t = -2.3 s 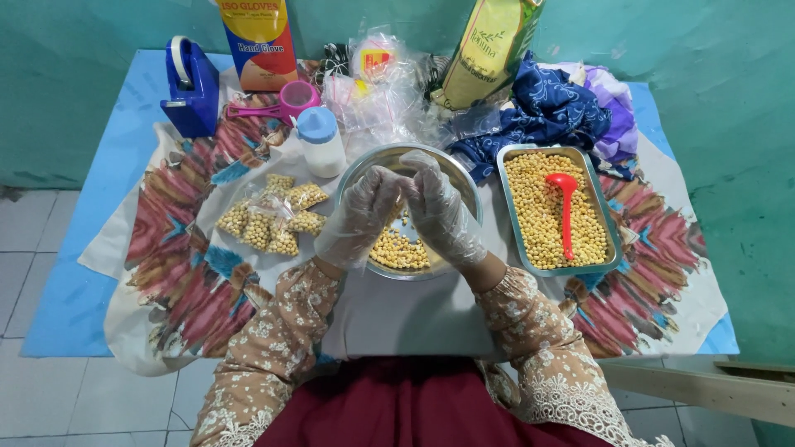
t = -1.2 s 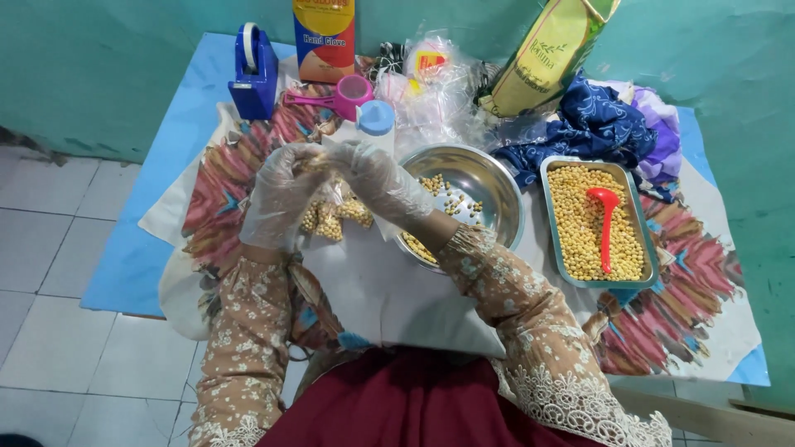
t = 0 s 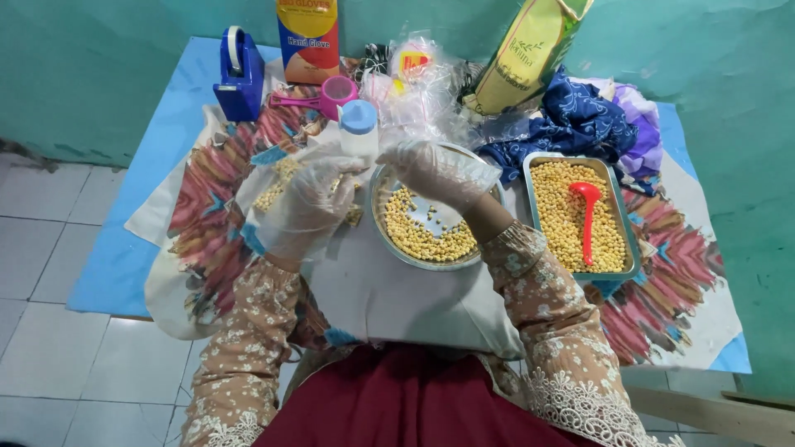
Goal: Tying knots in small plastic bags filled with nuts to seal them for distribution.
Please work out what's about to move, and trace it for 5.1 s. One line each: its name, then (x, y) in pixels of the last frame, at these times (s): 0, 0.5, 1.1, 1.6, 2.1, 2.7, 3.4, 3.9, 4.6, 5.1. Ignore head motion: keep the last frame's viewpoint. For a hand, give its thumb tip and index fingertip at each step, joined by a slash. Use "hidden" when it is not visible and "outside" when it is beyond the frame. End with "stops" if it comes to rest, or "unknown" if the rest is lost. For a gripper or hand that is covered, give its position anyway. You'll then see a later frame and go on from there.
small clear plastic bag: hidden hidden hidden (427, 114) (451, 109) (441, 180) (444, 180) (442, 178) (436, 185) (440, 179)
left hand: (354, 173)/(360, 158) (423, 167)/(425, 150) (428, 123)/(424, 111) (420, 104)/(426, 105) (436, 123)/(435, 85) (443, 170)/(443, 170) (439, 170)/(444, 177) (438, 177)/(441, 172) (439, 178)/(450, 174) (428, 169)/(432, 170)
right hand: (382, 165)/(386, 172) (454, 130)/(446, 124) (428, 130)/(426, 112) (420, 131)/(422, 130) (459, 105)/(461, 107) (431, 179)/(441, 154) (448, 164)/(452, 158) (438, 175)/(448, 158) (427, 181)/(435, 180) (456, 166)/(458, 170)

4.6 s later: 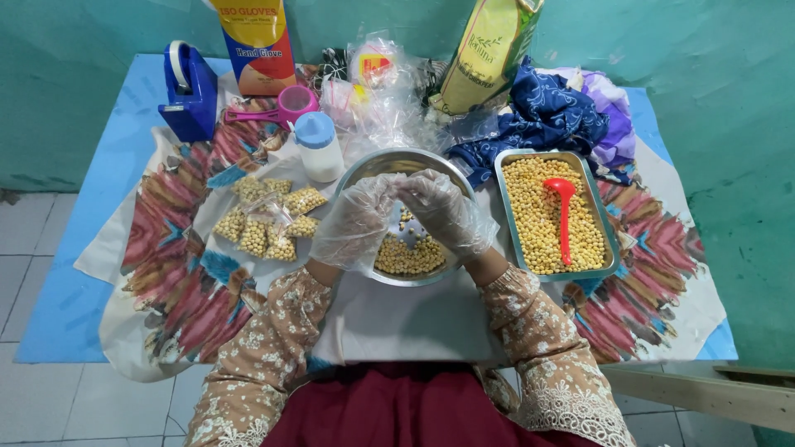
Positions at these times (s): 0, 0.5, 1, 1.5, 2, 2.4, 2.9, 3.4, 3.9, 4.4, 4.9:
small clear plastic bag: (399, 192) (401, 186) (396, 179) (397, 178) (398, 184) (397, 198) (398, 198) (392, 198) (380, 186) stops
left hand: (400, 186)/(410, 181) (386, 177)/(391, 178) (381, 182)/(369, 163) (374, 181)/(373, 164) (400, 197)/(391, 153) (415, 210)/(406, 172) (418, 205)/(404, 164) (405, 200)/(402, 169) (402, 192)/(381, 158) (403, 193)/(381, 158) (411, 201)/(391, 161)
right hand: (390, 188)/(398, 187) (416, 171)/(419, 175) (420, 171)/(424, 176) (420, 171)/(424, 177) (407, 178)/(408, 175) (409, 201)/(391, 193) (405, 193)/(393, 190) (394, 198)/(392, 191) (419, 230)/(423, 216) (388, 272)/(391, 249) (398, 258)/(390, 248)

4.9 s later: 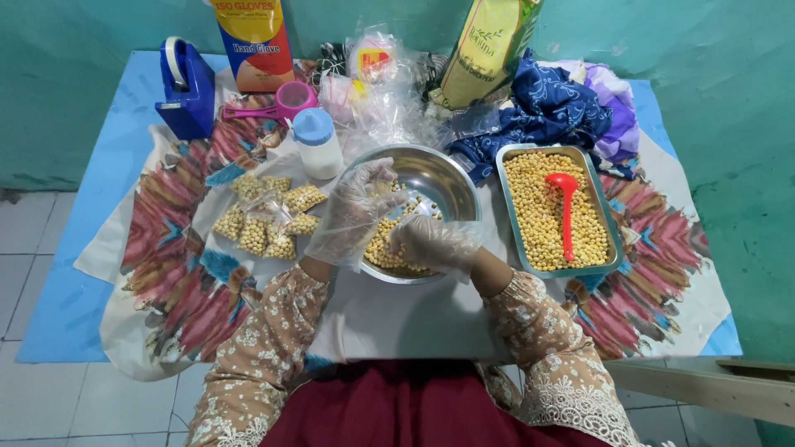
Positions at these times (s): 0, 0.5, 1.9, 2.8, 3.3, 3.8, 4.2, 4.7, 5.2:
small clear plastic bag: (384, 186) (390, 199) (396, 209) (398, 204) (382, 183) (381, 183) (384, 186) (389, 196) (397, 211)
left hand: (412, 199)/(392, 159) (418, 219)/(407, 187) (425, 233)/(431, 190) (426, 219)/(416, 198) (403, 191)/(390, 158) (406, 190)/(388, 157) (410, 199)/(391, 161) (415, 205)/(401, 170) (425, 229)/(424, 199)
right hand: (400, 256)/(391, 246) (421, 210)/(417, 202) (413, 196)/(395, 194) (405, 200)/(403, 183) (414, 235)/(421, 208) (396, 266)/(381, 241) (394, 262)/(385, 249) (422, 213)/(417, 208) (404, 204)/(398, 197)

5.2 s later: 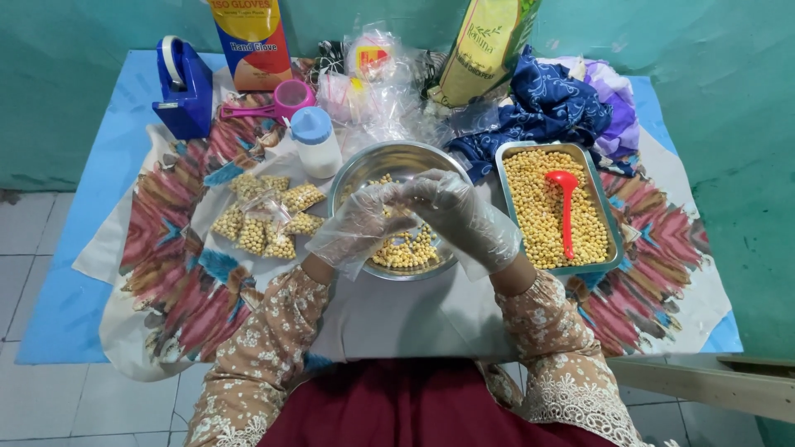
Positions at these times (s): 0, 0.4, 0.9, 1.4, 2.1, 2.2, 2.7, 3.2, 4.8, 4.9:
left hand: (422, 226)/(422, 196) (416, 228)/(419, 182) (418, 226)/(417, 198) (420, 220)/(412, 199) (419, 215)/(411, 177) (425, 214)/(417, 184) (421, 218)/(415, 195) (428, 215)/(418, 191) (405, 180)/(423, 170) (405, 192)/(420, 168)
right hand: (402, 201)/(395, 194) (399, 200)/(392, 196) (414, 191)/(396, 185) (420, 201)/(403, 196) (414, 191)/(410, 193) (417, 188)/(415, 191) (418, 183)/(412, 188) (424, 195)/(417, 192) (406, 207)/(392, 204) (407, 208)/(389, 204)

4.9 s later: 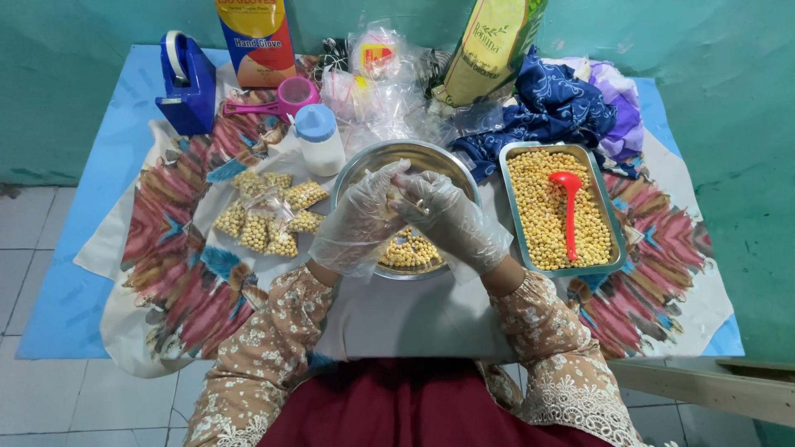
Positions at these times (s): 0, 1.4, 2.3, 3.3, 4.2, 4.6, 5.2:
small clear plastic bag: (394, 196) (370, 177) (385, 185) (394, 209) (376, 181) (380, 182) (388, 192)
left hand: (406, 193)/(421, 169) (391, 176)/(370, 150) (409, 197)/(397, 169) (430, 218)/(419, 197) (403, 185)/(390, 169) (404, 186)/(390, 168) (414, 202)/(404, 182)
right hand: (407, 209)/(389, 205) (384, 263)/(373, 236) (416, 219)/(409, 215) (401, 204)/(394, 198) (404, 269)/(390, 244) (396, 264)/(379, 253) (414, 218)/(411, 209)

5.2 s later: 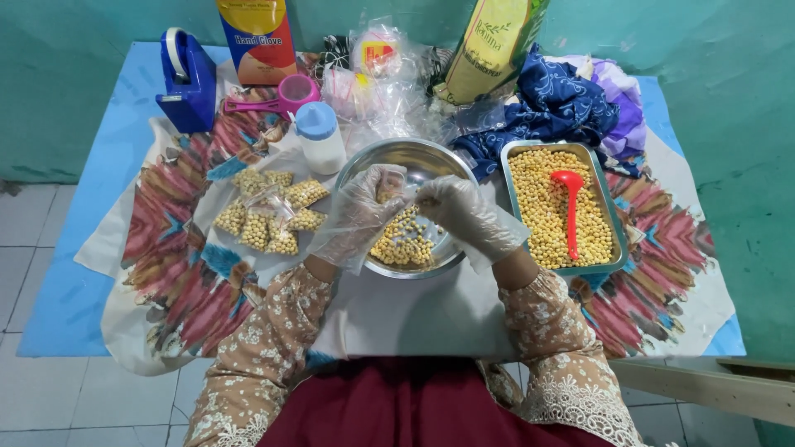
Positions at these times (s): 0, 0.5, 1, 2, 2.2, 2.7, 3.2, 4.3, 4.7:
small clear plastic bag: (390, 189) (398, 205) (398, 203) (372, 165) (368, 162) (373, 163) (381, 171) (398, 200) (398, 200)
left hand: (416, 198)/(407, 178) (425, 221)/(421, 200) (419, 209)/(418, 194) (395, 165)/(383, 152) (390, 158)/(376, 147) (397, 166)/(384, 149) (404, 174)/(393, 153) (423, 212)/(428, 179) (435, 211)/(441, 173)
right hand: (416, 214)/(413, 206) (406, 197)/(402, 185) (397, 188)/(395, 183) (399, 222)/(401, 183) (379, 257)/(374, 205) (403, 258)/(386, 240) (401, 234)/(395, 230) (398, 190)/(399, 182) (400, 186)/(396, 179)

